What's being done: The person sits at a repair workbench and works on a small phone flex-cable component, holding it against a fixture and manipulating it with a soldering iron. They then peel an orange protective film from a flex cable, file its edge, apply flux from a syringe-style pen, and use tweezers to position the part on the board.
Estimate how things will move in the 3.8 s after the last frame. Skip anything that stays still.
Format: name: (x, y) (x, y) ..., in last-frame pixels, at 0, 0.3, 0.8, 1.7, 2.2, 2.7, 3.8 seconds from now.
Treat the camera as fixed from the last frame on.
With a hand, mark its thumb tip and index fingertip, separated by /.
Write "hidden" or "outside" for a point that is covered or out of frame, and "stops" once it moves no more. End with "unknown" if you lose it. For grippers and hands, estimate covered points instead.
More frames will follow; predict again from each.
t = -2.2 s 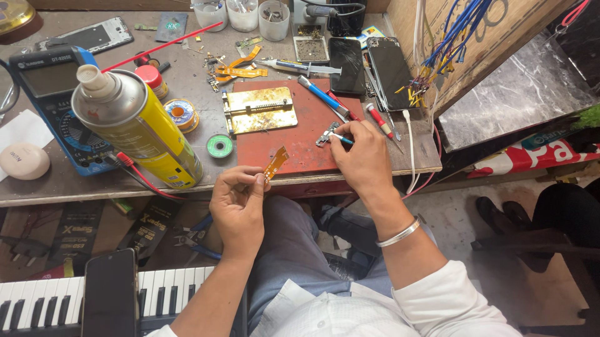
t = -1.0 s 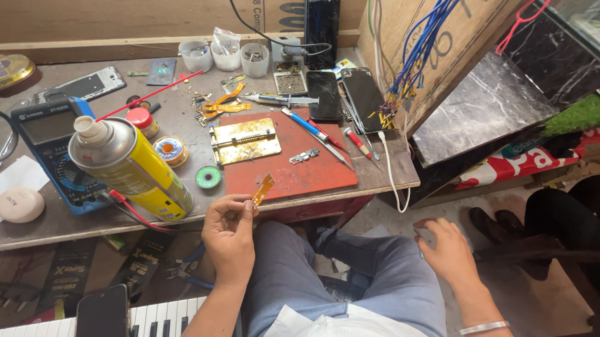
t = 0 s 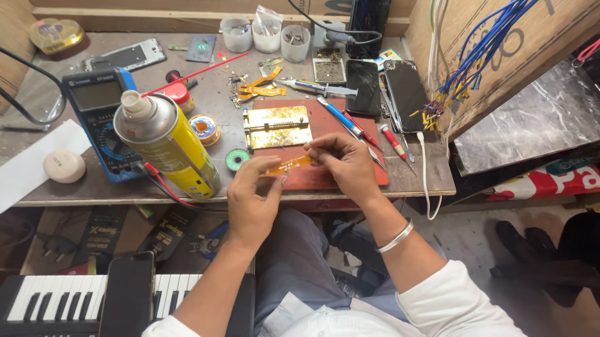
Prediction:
orange flex cable: (293, 164) (298, 170) (286, 179) (289, 165) (295, 166) (294, 161) (295, 171)
left hand: (281, 177)/(277, 162) (281, 179)/(280, 168) (282, 184)/(277, 172) (292, 154)/(280, 149) (293, 152)/(281, 145) (289, 159)/(285, 151) (292, 162)/(287, 158)
right hand: (314, 153)/(311, 147) (320, 159)/(310, 152) (307, 174)/(303, 163) (301, 167)/(297, 158) (309, 158)/(310, 146) (317, 149)/(317, 134) (306, 175)/(301, 159)

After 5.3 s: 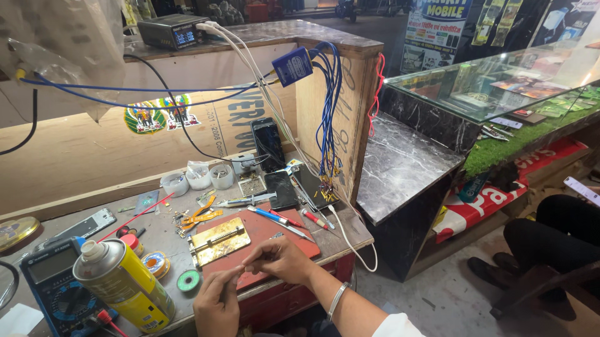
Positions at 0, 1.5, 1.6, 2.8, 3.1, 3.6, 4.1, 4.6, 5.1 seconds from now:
orange flex cable: (246, 267) (247, 271) (247, 271) (224, 275) (223, 273) (210, 272) (246, 273) (244, 268) (241, 270)
dark grey corded soldering iron: (249, 162) (246, 165) (245, 166) (263, 244) (247, 258) (253, 257) stops
left hand: (235, 276)/(238, 265) (239, 285)/(233, 268) (238, 284)/(232, 268) (218, 291)/(209, 281) (217, 292)/(206, 281) (207, 291)/(197, 280) (235, 284)/(230, 271) (234, 279)/(231, 267) (230, 278)/(229, 264)
right hand: (248, 267)/(243, 263) (251, 155)/(240, 166) (244, 150)/(232, 164) (286, 254)/(272, 242) (278, 275)/(267, 258) (304, 232)/(302, 225) (322, 254)/(318, 259) (316, 242)/(314, 234) (309, 235)/(306, 228)

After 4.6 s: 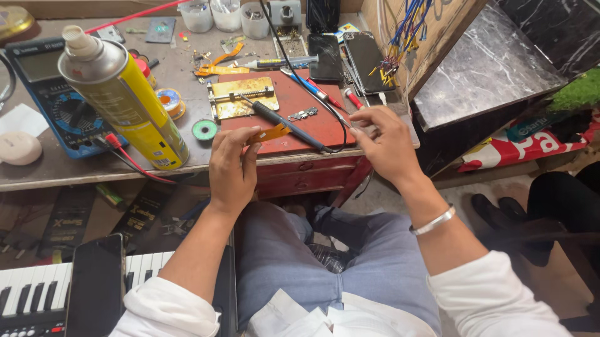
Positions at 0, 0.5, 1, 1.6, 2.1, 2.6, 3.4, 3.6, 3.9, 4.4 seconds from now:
orange flex cable: (271, 134) (267, 134) (269, 137) (285, 151) (297, 170) (312, 178) (300, 174) stops
flat silver metal tweezers: (339, 116) (340, 111) (387, 144) (313, 214) (376, 176) (393, 169) (379, 177) (382, 176) (374, 175) (377, 176)
left hand: (258, 142)/(257, 128) (254, 140)/(255, 124) (255, 142)/(257, 127) (269, 153)/(272, 138) (281, 164)/(286, 152) (302, 181)/(294, 160) (306, 183)/(300, 184) stops
right hand: (356, 130)/(355, 120) (347, 120)/(346, 112) (405, 165)/(396, 147) (334, 235)/(312, 228) (338, 212)/(352, 204) (334, 196)/(361, 197) (330, 197)/(351, 206) (338, 194)/(354, 208) (324, 202)/(347, 206) (330, 201)/(350, 206)

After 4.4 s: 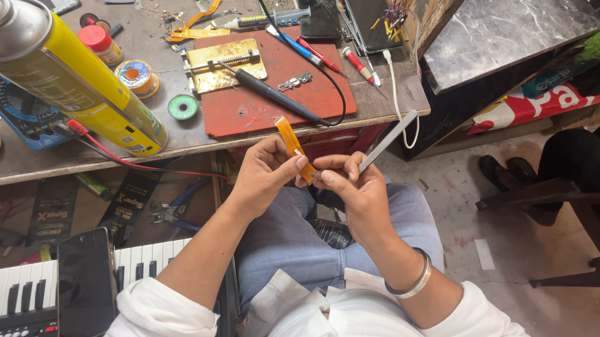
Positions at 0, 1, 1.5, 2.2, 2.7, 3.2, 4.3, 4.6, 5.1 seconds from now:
orange flex cable: (294, 150) (298, 155) (283, 144) (290, 150) (293, 152) stops
left hand: (301, 159)/(294, 160) (306, 168)/(302, 163) (292, 151)/(290, 149) (298, 158)/(296, 157) (300, 160)/(298, 157) (302, 162)/(297, 159) stops

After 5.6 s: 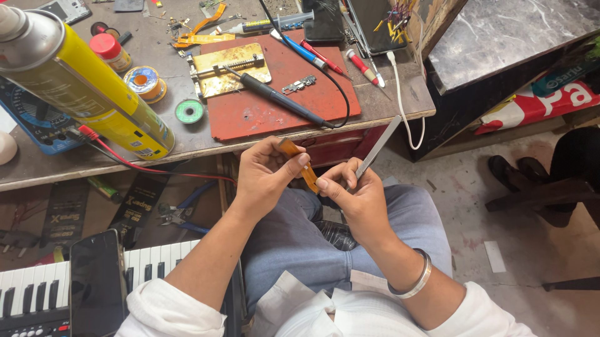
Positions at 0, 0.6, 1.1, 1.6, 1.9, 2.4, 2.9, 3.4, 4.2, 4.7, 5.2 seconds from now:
orange flex cable: (302, 164) (301, 165) (305, 166) (294, 170) (306, 180) (306, 181) (305, 185) (305, 179) (307, 179) (313, 173) (309, 172)
flat silver metal tweezers: (375, 151) (373, 150) (370, 151) (371, 155) (381, 164) (384, 161) (386, 158) (395, 154) (402, 171) (401, 164) (402, 163)
left hand: (303, 159)/(299, 152) (300, 155)/(298, 154) (290, 146)/(300, 138) (300, 151)/(310, 149) (314, 164)/(323, 168) (316, 167)/(322, 173) (316, 169)/(321, 174) (318, 180)/(324, 171) (318, 180)/(322, 171) (322, 177)/(318, 163) (321, 181)/(322, 164)
right hand: (323, 183)/(351, 185) (322, 183)/(349, 185) (321, 184)/(348, 186) (327, 176)/(349, 186) (329, 176)/(357, 186) (330, 178)/(358, 186) (332, 174)/(359, 183) (335, 176)/(361, 180) (339, 181)/(365, 188) (335, 177)/(364, 183) (336, 177)/(363, 183)

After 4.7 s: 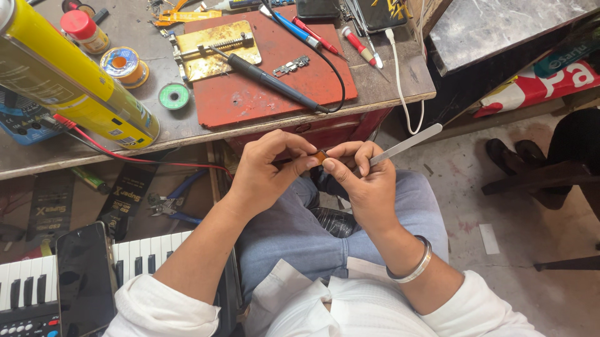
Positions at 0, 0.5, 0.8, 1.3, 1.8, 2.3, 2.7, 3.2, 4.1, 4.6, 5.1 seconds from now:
orange flex cable: (307, 159) (303, 158) (303, 159) (300, 156) (302, 160) (302, 159) (303, 162) (302, 162) (289, 143) (286, 151) (286, 149)
flat silver metal tweezers: (398, 148) (400, 147) (400, 141) (396, 140) (396, 140) (394, 139) (392, 138) (392, 139) (382, 141) (401, 143) (400, 143)
left hand: (316, 164)/(312, 149) (316, 167)/(316, 149) (315, 166)/(317, 150) (312, 165)/(313, 148) (314, 168)/(315, 151) (313, 168)/(315, 151) (315, 171)/(316, 155) (316, 172)/(315, 150) (299, 152)/(280, 118) (299, 153)/(295, 135) (301, 154)/(293, 133)
right hand: (331, 163)/(360, 169) (331, 163)/(360, 168) (341, 153)/(358, 165) (332, 159)/(356, 165) (334, 165)/(357, 167) (336, 159)/(356, 165) (332, 160)/(354, 164) (330, 161)/(355, 165) (324, 168)/(349, 169) (331, 161)/(357, 164) (330, 163)/(358, 165)

